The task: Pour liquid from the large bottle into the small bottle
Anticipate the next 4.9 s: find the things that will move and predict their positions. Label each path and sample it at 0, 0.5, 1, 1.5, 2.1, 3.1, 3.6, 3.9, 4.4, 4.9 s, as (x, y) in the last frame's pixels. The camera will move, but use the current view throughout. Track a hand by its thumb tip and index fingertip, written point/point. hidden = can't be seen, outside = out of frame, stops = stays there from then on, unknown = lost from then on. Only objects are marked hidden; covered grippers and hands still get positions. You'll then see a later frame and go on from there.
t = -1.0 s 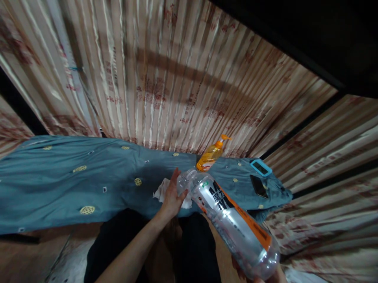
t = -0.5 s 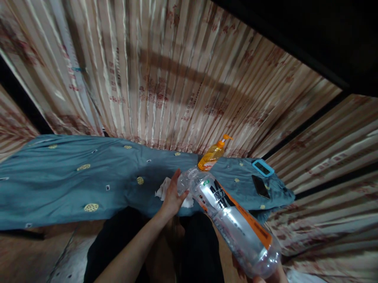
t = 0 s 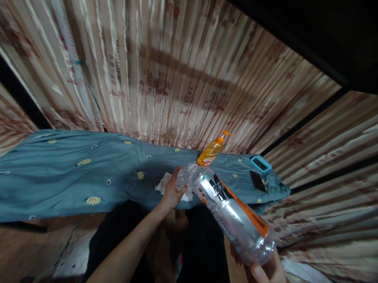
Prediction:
right hand: (254, 257)/(253, 223) (256, 258)/(252, 226) (256, 260)/(251, 232) (258, 262)/(253, 230) (257, 261)/(252, 230) (257, 262)/(253, 228) (256, 259)/(250, 238) (257, 259)/(253, 232) stops

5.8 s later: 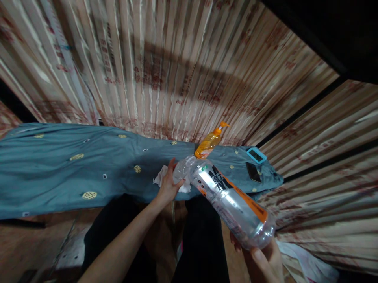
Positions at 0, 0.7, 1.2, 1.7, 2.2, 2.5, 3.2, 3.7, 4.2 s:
right hand: (253, 243)/(251, 213) (254, 240)/(252, 213) (257, 239)/(252, 214) (258, 236)/(253, 211) stops

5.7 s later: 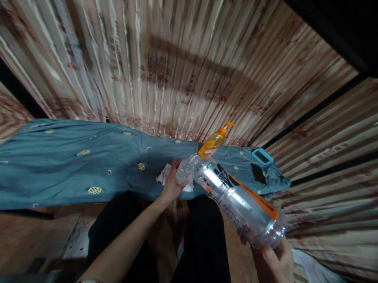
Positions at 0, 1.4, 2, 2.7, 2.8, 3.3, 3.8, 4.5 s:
right hand: (264, 239)/(261, 212) (264, 239)/(263, 210) (264, 237)/(263, 211) (264, 234)/(263, 208) (264, 233)/(263, 208) (264, 235)/(265, 206) stops

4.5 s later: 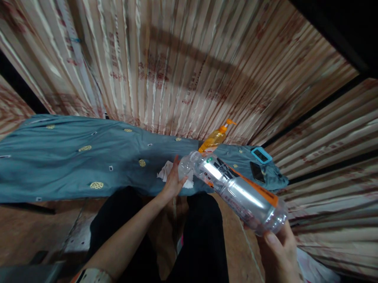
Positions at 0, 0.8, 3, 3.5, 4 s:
right hand: (262, 224)/(265, 200) (264, 225)/(266, 199) (264, 219)/(273, 194) unknown

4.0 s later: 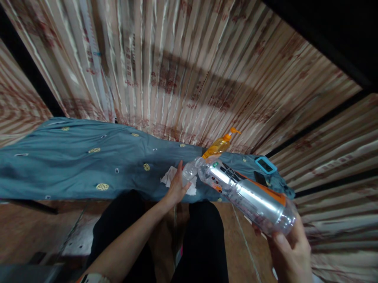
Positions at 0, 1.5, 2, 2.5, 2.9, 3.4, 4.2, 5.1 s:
large clear plastic bottle with silver and orange label: (247, 197) (249, 195) (250, 194) (251, 194) (251, 191) (251, 190) (252, 189) (251, 187)

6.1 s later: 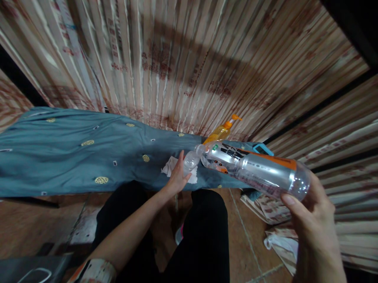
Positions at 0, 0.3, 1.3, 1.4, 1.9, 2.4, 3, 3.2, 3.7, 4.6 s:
large clear plastic bottle with silver and orange label: (255, 171) (255, 169) (256, 168) (256, 167) (255, 166) (255, 165) stops
right hand: (275, 193)/(296, 164) (274, 191)/(295, 162) (278, 191)/(299, 160) (279, 190)/(299, 160) (280, 189)/(298, 160) (280, 187)/(300, 157) (279, 186)/(303, 155) stops

